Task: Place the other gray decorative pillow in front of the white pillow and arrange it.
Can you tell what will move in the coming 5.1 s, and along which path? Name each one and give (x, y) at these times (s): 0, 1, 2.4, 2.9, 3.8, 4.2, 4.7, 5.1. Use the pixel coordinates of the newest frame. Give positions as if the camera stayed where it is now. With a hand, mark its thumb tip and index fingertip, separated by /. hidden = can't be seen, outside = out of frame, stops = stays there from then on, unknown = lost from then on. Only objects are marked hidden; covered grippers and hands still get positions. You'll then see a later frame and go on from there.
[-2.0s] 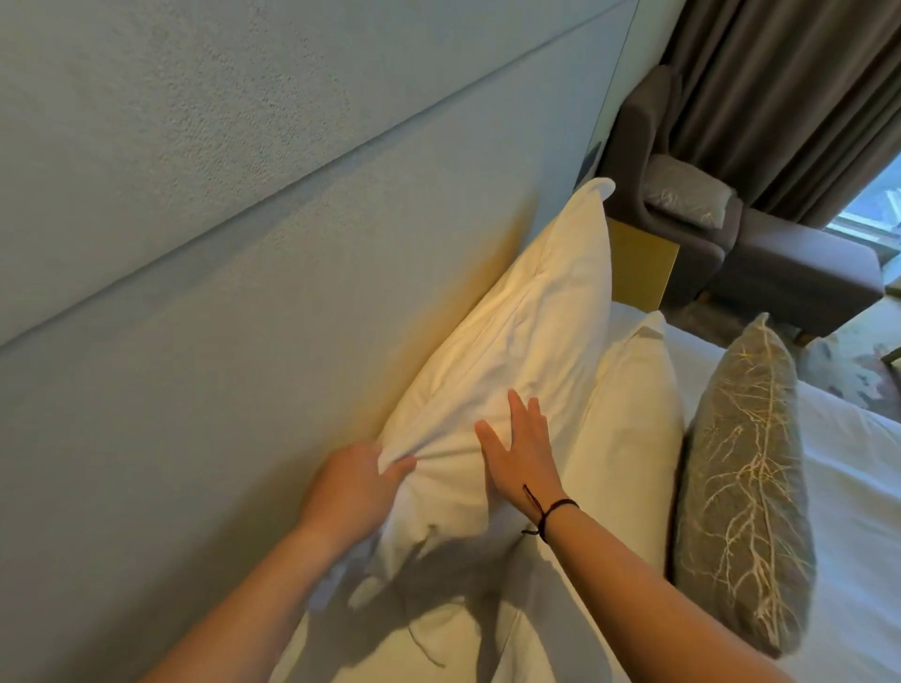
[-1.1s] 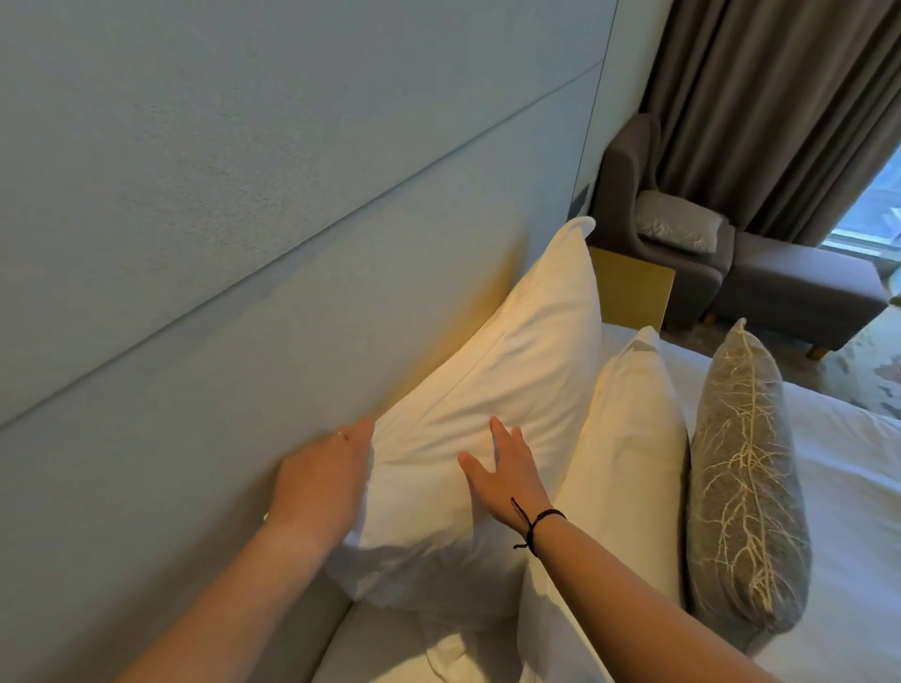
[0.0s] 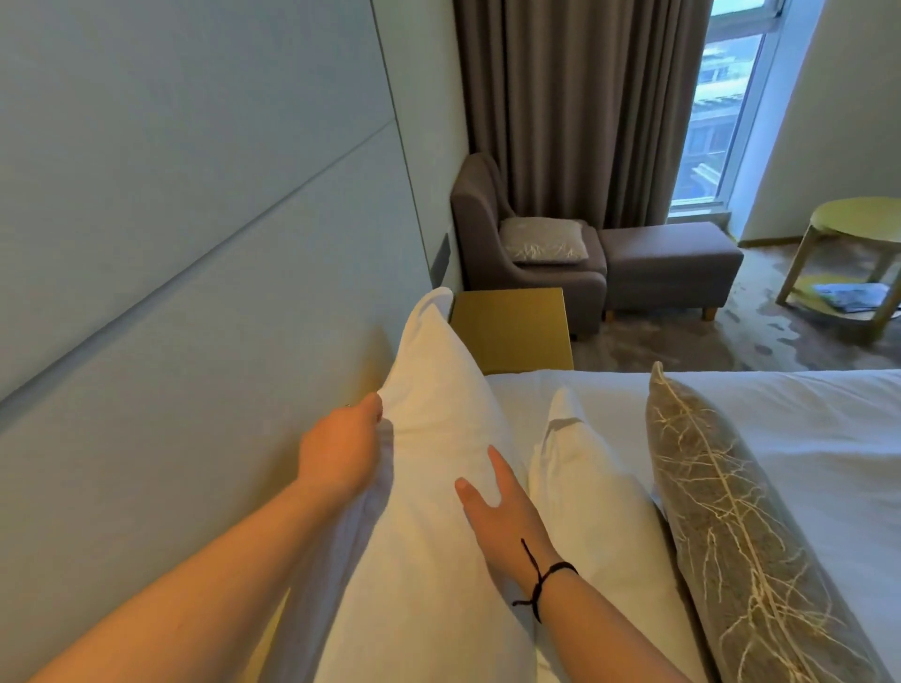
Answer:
large white pillow: (422, 521) (431, 485) (363, 676) outside stops
smaller white pillow: (605, 563) (605, 563) (605, 563) (595, 630) (561, 650) (544, 647) (553, 675) (574, 661)
left hand: (366, 427)/(374, 422) (388, 300)/(390, 293) outside outside outside outside outside outside
right hand: (461, 474)/(490, 439) (446, 516)/(476, 471) outside outside outside outside outside outside

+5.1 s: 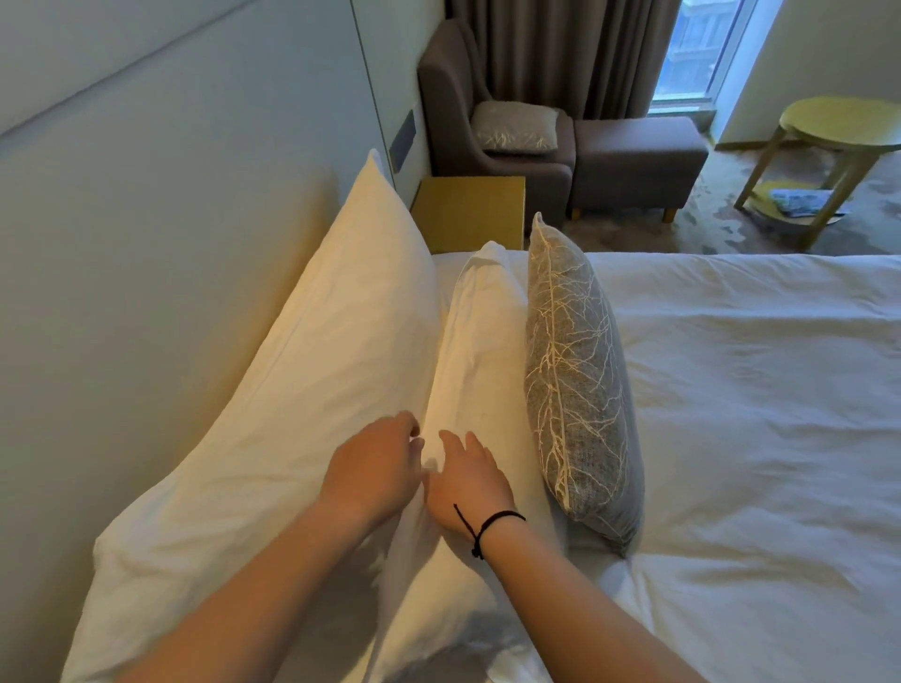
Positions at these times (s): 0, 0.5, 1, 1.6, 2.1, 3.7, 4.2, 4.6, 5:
smaller white pillow: (476, 444) (473, 412) (480, 393) (473, 375) (466, 385) (457, 411) stops
gray branch-patterned decorative pillow: (580, 387) (580, 387) (580, 387) (580, 387) (580, 387) (580, 457) (574, 426) (515, 392) (545, 419)
left hand: (419, 431)/(418, 431) (484, 292)/(484, 274) (475, 244)/(463, 218) (456, 238)/(468, 227) (455, 243)/(451, 224) (587, 520)/(533, 469) (557, 400)/(543, 390) (513, 386)/(493, 343) (481, 430)/(456, 413)
right hand: (429, 467)/(443, 429) (470, 378)/(496, 358) (462, 384)/(481, 359) (444, 386)/(482, 361) (432, 410)/(473, 373) (609, 446)/(628, 433) (613, 432)/(618, 442) unknown

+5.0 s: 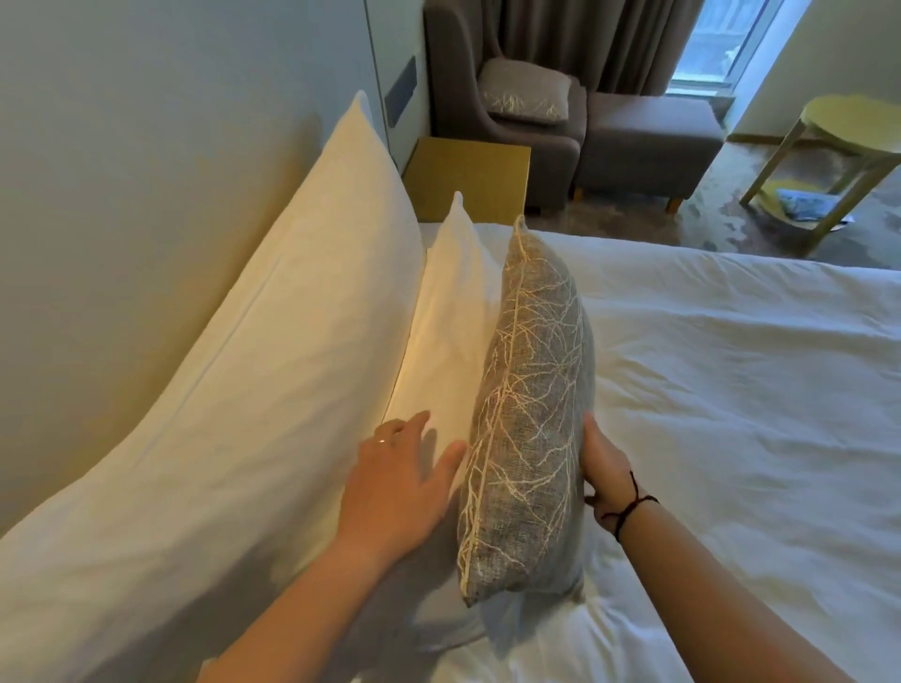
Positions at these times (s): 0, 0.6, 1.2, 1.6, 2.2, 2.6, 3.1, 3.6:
smaller white pillow: (436, 401) (429, 466) (428, 469) (440, 446) (421, 432) (423, 451) (420, 437) (420, 437)
left hand: (460, 441)/(433, 413) (336, 608)/(320, 591) (314, 606)/(326, 590) (399, 483)/(377, 454) (400, 518)/(369, 505) (403, 590)/(349, 603) (553, 517)/(481, 469) (496, 491)/(463, 446)
right hand: (582, 407)/(571, 431) (363, 466)/(363, 456) (414, 385)/(416, 379) (422, 328)/(422, 323) (454, 265)/(454, 248) (589, 383)/(604, 390) (569, 441)/(559, 456) (553, 427)/(545, 440)

